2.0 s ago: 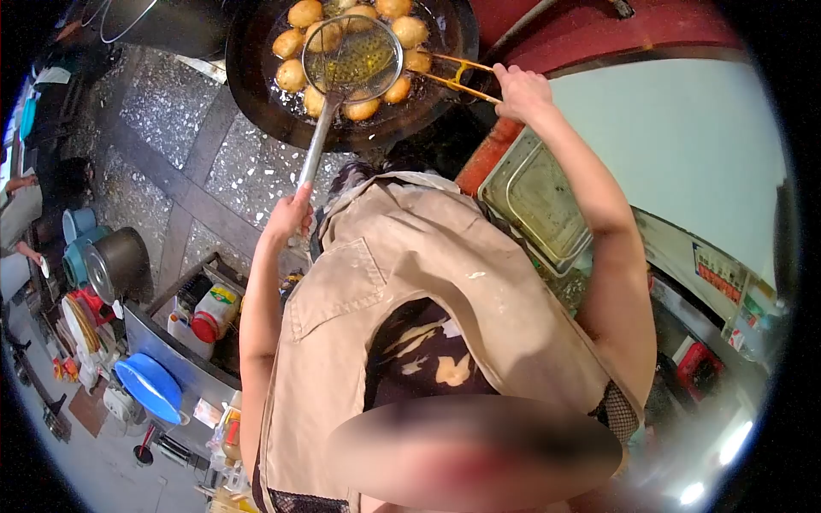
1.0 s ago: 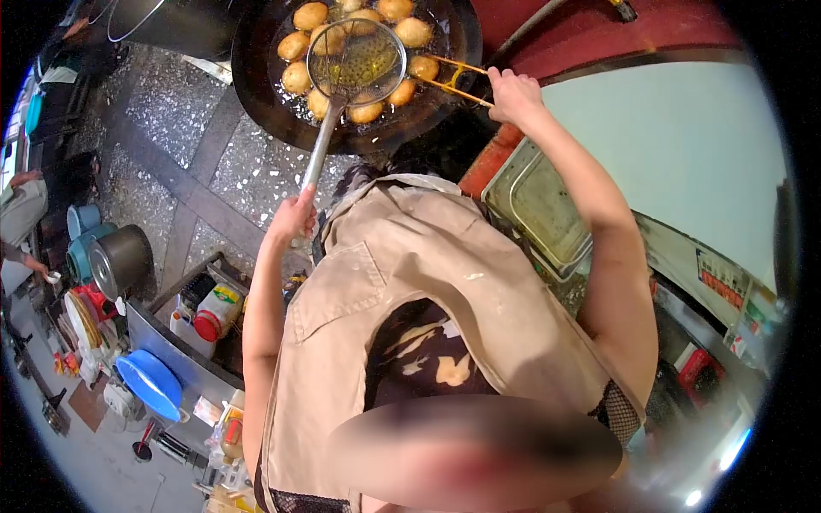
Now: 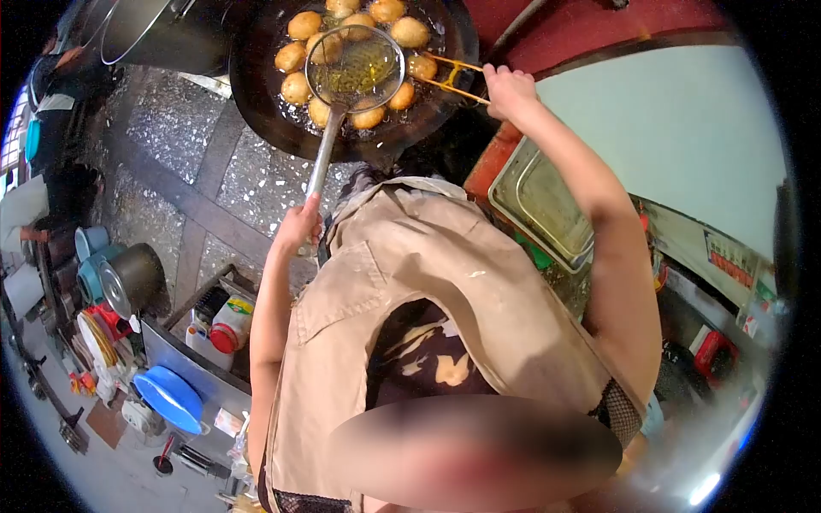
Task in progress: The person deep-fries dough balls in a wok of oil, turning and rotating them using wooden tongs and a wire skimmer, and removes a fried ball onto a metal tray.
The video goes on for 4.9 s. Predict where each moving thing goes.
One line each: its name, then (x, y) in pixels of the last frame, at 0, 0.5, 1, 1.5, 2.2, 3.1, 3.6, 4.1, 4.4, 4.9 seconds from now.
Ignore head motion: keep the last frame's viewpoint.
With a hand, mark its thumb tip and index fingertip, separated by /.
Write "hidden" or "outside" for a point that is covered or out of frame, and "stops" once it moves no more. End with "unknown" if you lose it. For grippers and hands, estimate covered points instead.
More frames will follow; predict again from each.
wire skimmer with metal handle: (341, 97) (369, 100) (438, 134) (413, 148) (387, 111) (380, 113) (379, 115) (378, 113) (378, 126) (381, 129)
wooden tongs: (453, 77) (479, 90) (493, 133) (502, 148) (494, 121) (496, 103) (487, 98) (495, 101) (500, 103) (504, 104)
golden dough ball: (422, 67) (458, 91) (472, 122) (472, 113) (471, 101) (464, 90) (460, 87) (464, 91) stops
left hand: (317, 192)/(318, 222) (398, 136)/(378, 160) (503, 159)/(471, 167) (478, 166)/(445, 172) (345, 209)/(341, 235) (357, 216)/(356, 242) (357, 214)/(356, 241) (360, 214)/(359, 241) (367, 213)/(368, 242) (369, 212)/(368, 241)
right hand: (502, 99)/(496, 71) (500, 95)/(496, 94) (486, 144)/(495, 137) (475, 152)/(489, 145) (524, 148)/(529, 132) (537, 129)/(535, 103) (532, 125)/(528, 99) (538, 122)/(534, 98) (538, 138)/(538, 95) (538, 138)/(539, 91)

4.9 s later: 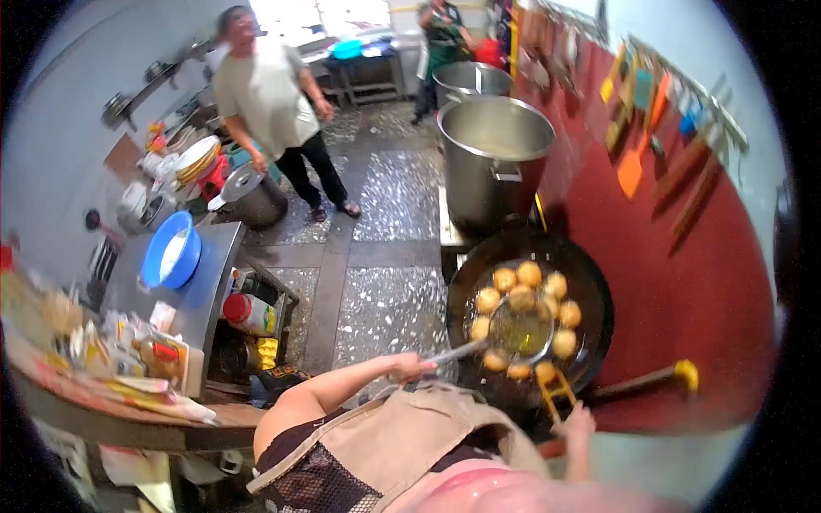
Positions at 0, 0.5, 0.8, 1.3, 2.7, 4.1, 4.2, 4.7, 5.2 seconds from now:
wooden tongs: (557, 395) (554, 396) (556, 394) (551, 375) (553, 392) (554, 384) (554, 384) (559, 384) (567, 360)
golden dough ball: (545, 372) (544, 371) (544, 371) (549, 366) (543, 370) (538, 365) (538, 366) (540, 365) (534, 355)
right hand: (554, 429)/(582, 404) (553, 432)/(581, 407) (554, 430)/(579, 410) (551, 423)/(569, 410) (555, 423)/(577, 405) (557, 419)/(574, 403) (559, 417)/(575, 403) (561, 418)/(583, 399) (567, 389)/(585, 377)

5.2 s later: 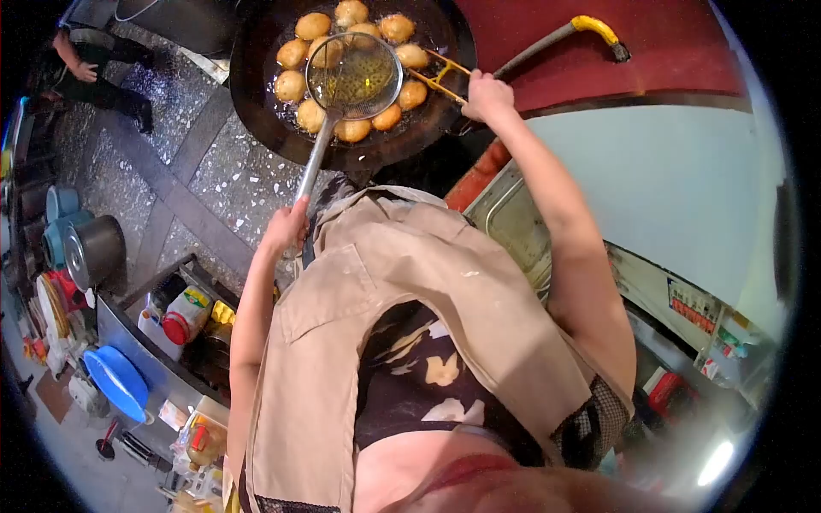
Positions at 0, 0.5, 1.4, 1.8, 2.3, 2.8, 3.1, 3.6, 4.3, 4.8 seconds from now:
wire skimmer with metal handle: (333, 109) (333, 109) (337, 105) (324, 57) (222, 14) outside outside outside outside outside
wooden tongs: (443, 74) (443, 73) (449, 67) (450, 71) (446, 81) (426, 97) (423, 93) (299, 151) (260, 150) (245, 139)
golden dough ball: (412, 56) (415, 55) (417, 54) (422, 58) (419, 62) (410, 72) (412, 70) (368, 51) stops
left hand: (306, 196)/(304, 226) (306, 196)/(304, 225) (311, 200)/(309, 229) (311, 176)/(316, 201) (237, 115)/(245, 138) (197, 78)/(199, 100) (192, 90)/(194, 112) (173, 65)/(168, 82) (169, 71)/(165, 85) (157, 81)/(152, 93)
right hand: (471, 105)/(481, 79) (482, 107)/(484, 73) (487, 91)/(484, 67) (486, 95)/(486, 70) (478, 115)/(483, 89) (444, 142)/(460, 112) (430, 142)/(460, 116) (277, 168)/(282, 167) (229, 176)/(260, 192) (229, 180)/(251, 175)

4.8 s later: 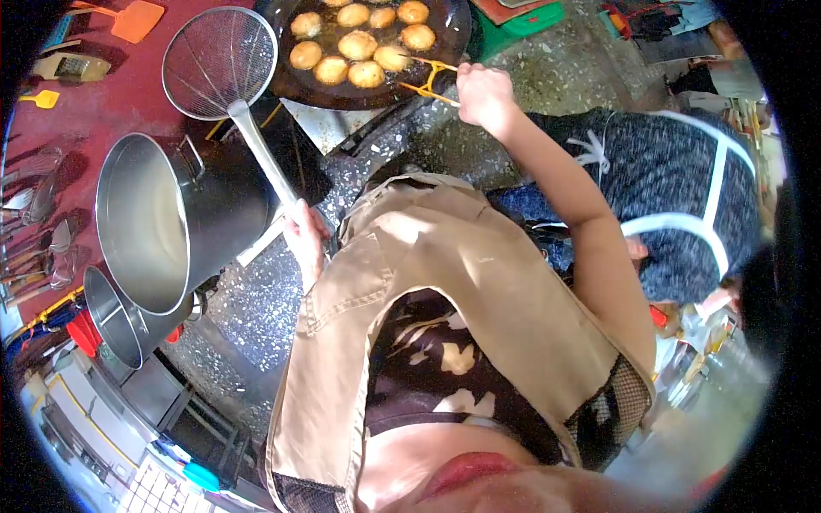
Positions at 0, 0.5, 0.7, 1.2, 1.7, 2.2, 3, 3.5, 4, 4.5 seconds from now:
wire skimmer with metal handle: (236, 104) (255, 82) (267, 77) (271, 78) (267, 81) (267, 78) (266, 84) (269, 79) (349, 86) (362, 95)
wooden tongs: (432, 78) (412, 70) (393, 75) (375, 62) (401, 69) (361, 44) (337, 36) (367, 26) (396, 106) (451, 130)
split golden dough ball: outside outside outside outside outside outside outside (323, 5) (352, 58) (344, 61)
left hand: (301, 202)/(311, 218) (306, 178)/(313, 195) (310, 167)/(314, 185) (318, 166)/(323, 184) (316, 166)/(322, 182) (319, 164)/(325, 180) (321, 170)/(328, 184) (321, 164)/(329, 178) (351, 173)/(358, 188) (358, 166)/(362, 181)
right hand: (472, 100)/(471, 79) (434, 110)/(461, 82) (421, 105)/(436, 73) (381, 79)/(388, 75) (414, 69)/(414, 98) (359, 56)/(373, 58) (335, 45)/(348, 41) (374, 35)/(376, 48) (413, 99)/(388, 142) (446, 149)/(428, 162)

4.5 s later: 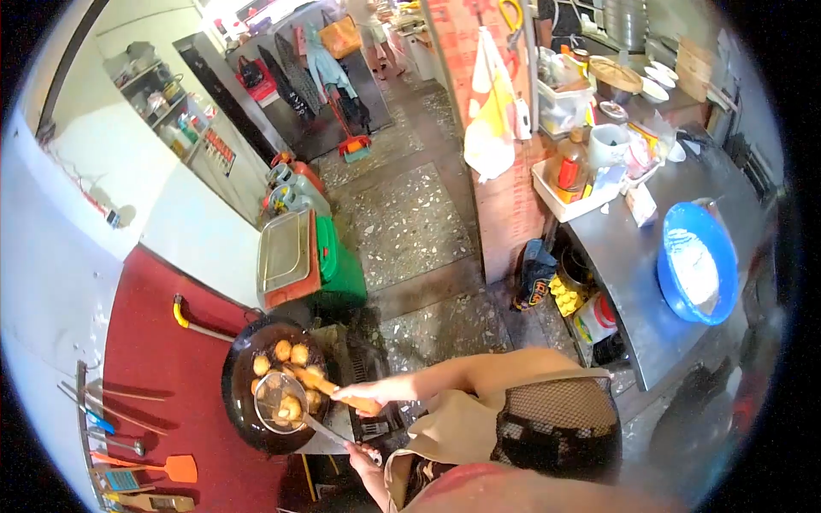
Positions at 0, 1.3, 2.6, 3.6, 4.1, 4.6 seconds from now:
wire skimmer with metal handle: (301, 416) (304, 410) (294, 418) (293, 426) (292, 425) (279, 450)
wooden tongs: (328, 387) (327, 388) (310, 402) (310, 412) (305, 413) (302, 360)
split golden dough ball: (289, 408) (290, 401) (278, 412) (278, 419) (278, 419) (264, 444)
left hand: (344, 441)/(358, 443) (346, 439)/(367, 435) (339, 448)/(358, 446) (339, 454)/(359, 453) (339, 455)/(358, 453) (328, 471)/(351, 466)
right hand: (334, 397)/(348, 406) (323, 391)/(335, 404) (322, 391)/(335, 406) (319, 404)/(331, 418) (320, 404)/(330, 417) (316, 357)/(323, 373)

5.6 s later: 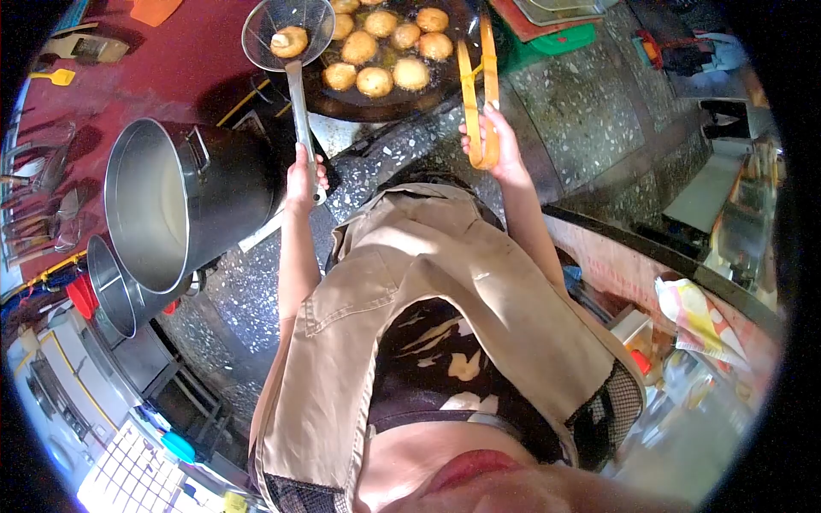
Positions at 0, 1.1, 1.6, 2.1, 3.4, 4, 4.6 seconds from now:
wire skimmer with metal handle: (293, 64) (302, 62) (311, 64) (362, 75) stops
wooden tongs: (478, 87) hidden (454, 88) (398, 87) (405, 97) stops
split golden dough ball: (289, 41) (297, 42) (308, 44) (363, 54) (359, 57) stops
left hand: (298, 143)/(321, 161) (307, 141)/(329, 158) (319, 147)/(339, 167) (351, 168)/(366, 192) (355, 170)/(369, 195) stops

